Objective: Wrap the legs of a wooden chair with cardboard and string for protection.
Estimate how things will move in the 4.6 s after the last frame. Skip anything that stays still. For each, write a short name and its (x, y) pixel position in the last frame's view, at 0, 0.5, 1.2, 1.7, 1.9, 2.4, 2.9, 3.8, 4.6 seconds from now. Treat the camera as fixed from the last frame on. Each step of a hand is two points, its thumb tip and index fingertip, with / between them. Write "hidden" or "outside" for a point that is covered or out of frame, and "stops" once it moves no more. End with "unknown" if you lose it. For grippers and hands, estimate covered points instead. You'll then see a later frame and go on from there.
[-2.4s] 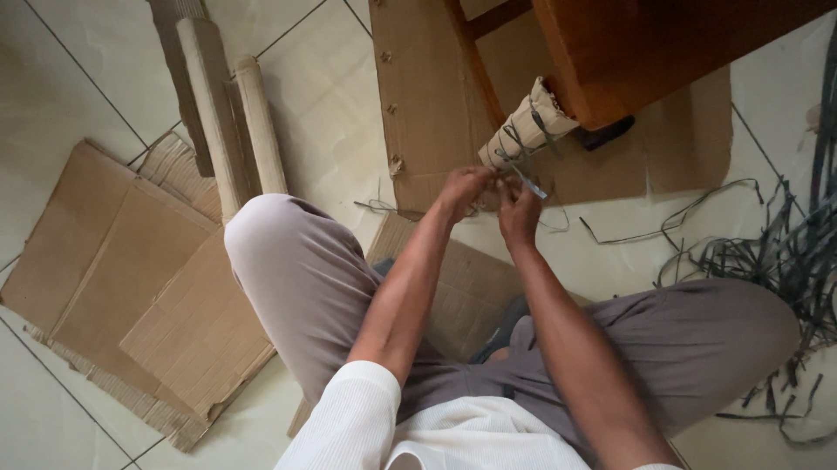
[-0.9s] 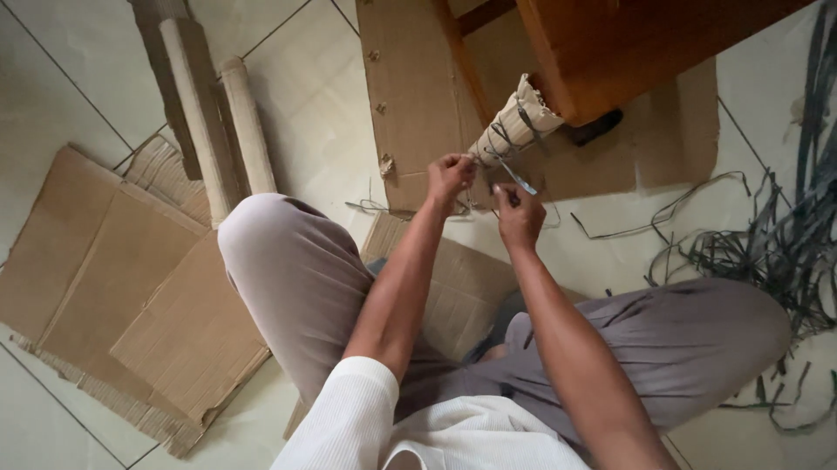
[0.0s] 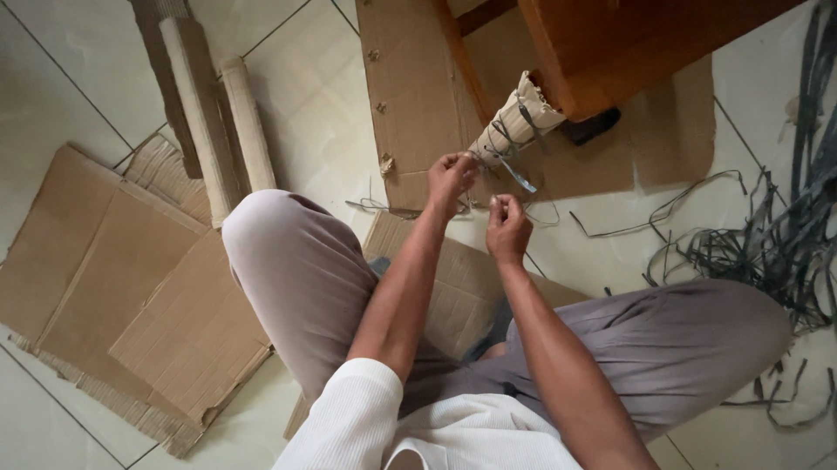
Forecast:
left hand: (467, 154)/(468, 156) (485, 172)/(483, 179) (482, 168)/(480, 174) (483, 172)/(480, 175) (474, 169)/(473, 169) (462, 178)/(464, 181) (473, 180)/(472, 180) (457, 154)/(462, 161) (464, 166)/(465, 168)
right hand: (493, 197)/(497, 202) (490, 200)/(492, 205) (490, 208)/(492, 209) (518, 199)/(518, 205) (536, 195)/(533, 201) (550, 193)/(549, 196) (529, 192)/(534, 188) (493, 179)/(489, 177) (492, 161)/(492, 157)

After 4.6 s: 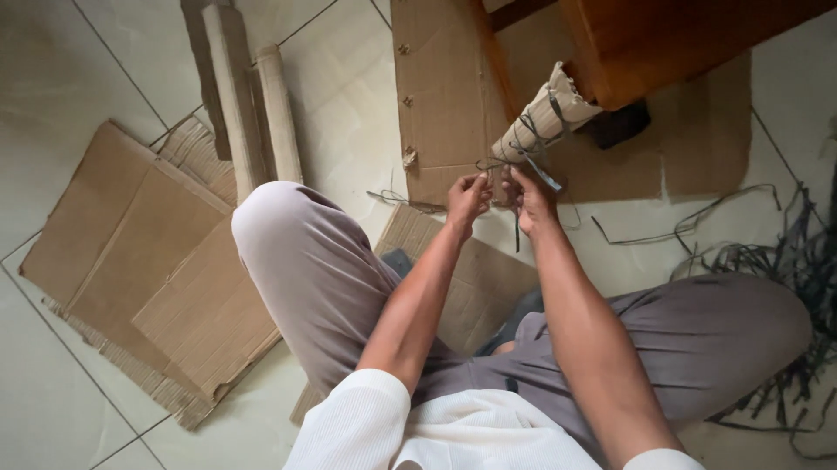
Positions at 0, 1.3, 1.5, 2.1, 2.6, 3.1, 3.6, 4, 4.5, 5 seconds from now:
dark plastic string: (500, 175) (507, 177) (509, 177) (505, 184) (498, 188) (491, 190) (501, 194) (503, 195) (500, 200) (499, 192)
left hand: (484, 174)/(485, 176) (515, 195)/(513, 180) (515, 194)/(512, 178) (513, 184)/(513, 181) (503, 186)/(507, 184) (490, 191)/(494, 188) (497, 199)/(493, 196) (503, 191)/(502, 200) (499, 185)/(501, 186) (496, 184)/(503, 186)
right hand: (514, 170)/(514, 167) (522, 177)/(516, 176) (522, 178)/(514, 178) (518, 187)/(509, 191) (478, 233)/(483, 239) (474, 258)/(471, 257) (507, 192)/(501, 195) (505, 197)/(507, 200) (503, 202)/(509, 201) (509, 194)/(502, 190)

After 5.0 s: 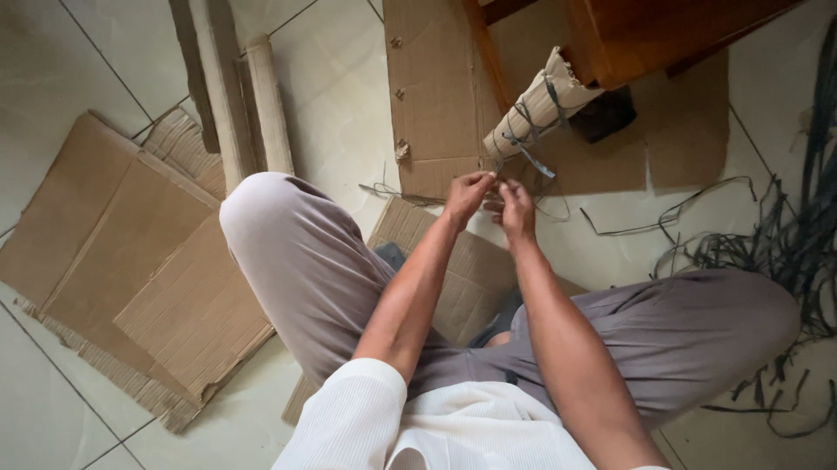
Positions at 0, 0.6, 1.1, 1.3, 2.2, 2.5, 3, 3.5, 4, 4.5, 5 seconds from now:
dark plastic string: (494, 183) (492, 193) (508, 166) (508, 161) (480, 132) (493, 126) (488, 137) (488, 135) (492, 159) (504, 179) (507, 185)
left hand: (491, 175)/(498, 177) (484, 166)/(487, 169) (493, 170)/(491, 170) (496, 169)/(492, 167) (473, 115)/(472, 109) (491, 115)/(498, 110) (496, 126)/(505, 121) (471, 127)/(474, 132) (464, 160)/(465, 160) (501, 181)/(501, 179) (510, 186)/(510, 187)
right hand: (504, 184)/(497, 181) (514, 182)/(507, 184) (550, 161)/(546, 166) (555, 142)/(557, 149) (523, 84)/(508, 90) (506, 100)/(506, 91) (498, 104)/(495, 97) (527, 142)/(534, 138) (533, 164)/(535, 164) (517, 186)/(517, 192) (509, 202)/(509, 202)

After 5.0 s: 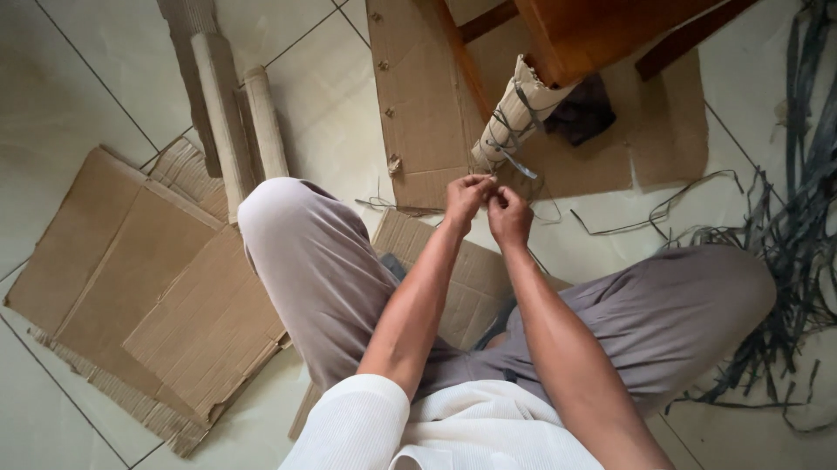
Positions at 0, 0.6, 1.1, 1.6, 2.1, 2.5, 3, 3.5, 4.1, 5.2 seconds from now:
dark plastic string: (489, 176) (492, 172) (487, 166) (493, 161) (494, 159) (486, 165) stops
left hand: (492, 178)/(494, 179) (488, 185)/(492, 177) (486, 167)/(480, 166) (488, 158)/(489, 163) (487, 167)/(490, 158) (484, 169)/(481, 160) (477, 162)/(472, 162) (478, 168)/(483, 163) (489, 166)/(491, 168) (485, 176)/(482, 172)
right hand: (492, 192)/(492, 193) (498, 167)/(505, 168) (493, 170)/(494, 164) (494, 165)/(498, 166) (497, 166)/(499, 163) (493, 172)/(494, 163) (517, 166)/(521, 163) (513, 170)/(524, 173) (492, 176)/(487, 175) (495, 166)/(494, 160)

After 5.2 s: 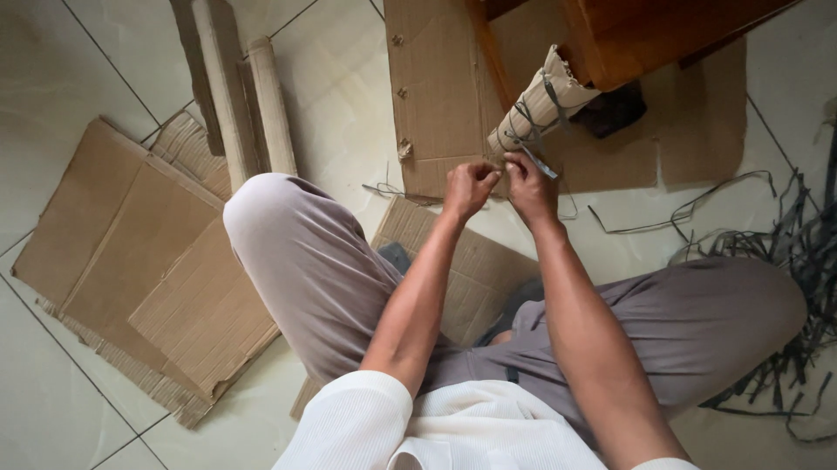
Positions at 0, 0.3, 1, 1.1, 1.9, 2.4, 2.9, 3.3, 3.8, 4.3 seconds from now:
left hand: (497, 172)/(494, 168) (500, 163)/(497, 165) (500, 158)/(502, 159) (501, 158)/(503, 160) (499, 156)/(496, 158) (497, 164)/(498, 157) (498, 161)/(497, 156) (497, 157)/(494, 152) (493, 152)/(489, 151) (489, 165)/(490, 158)
right hand: (508, 163)/(508, 156) (511, 163)/(509, 158) (510, 161)/(511, 158) (511, 161)/(515, 159) (508, 166)/(507, 160) (505, 165)/(507, 160) (508, 165)/(508, 161) (510, 166)/(524, 157) (516, 169)/(530, 168) (506, 179)/(512, 176)

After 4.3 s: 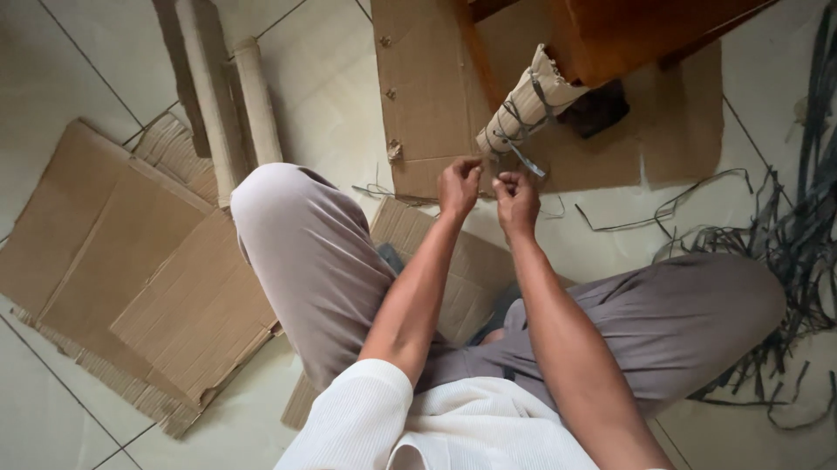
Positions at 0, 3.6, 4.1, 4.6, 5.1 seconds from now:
dark plastic string: (492, 163) (577, 182) stops
wooden chair: (630, 33) (661, 32) (642, 31) (575, 49) (575, 49)
left hand: (479, 166)/(480, 160) outside (431, 51)/(427, 42) (371, 151)/(358, 140) (312, 210)/(301, 192)

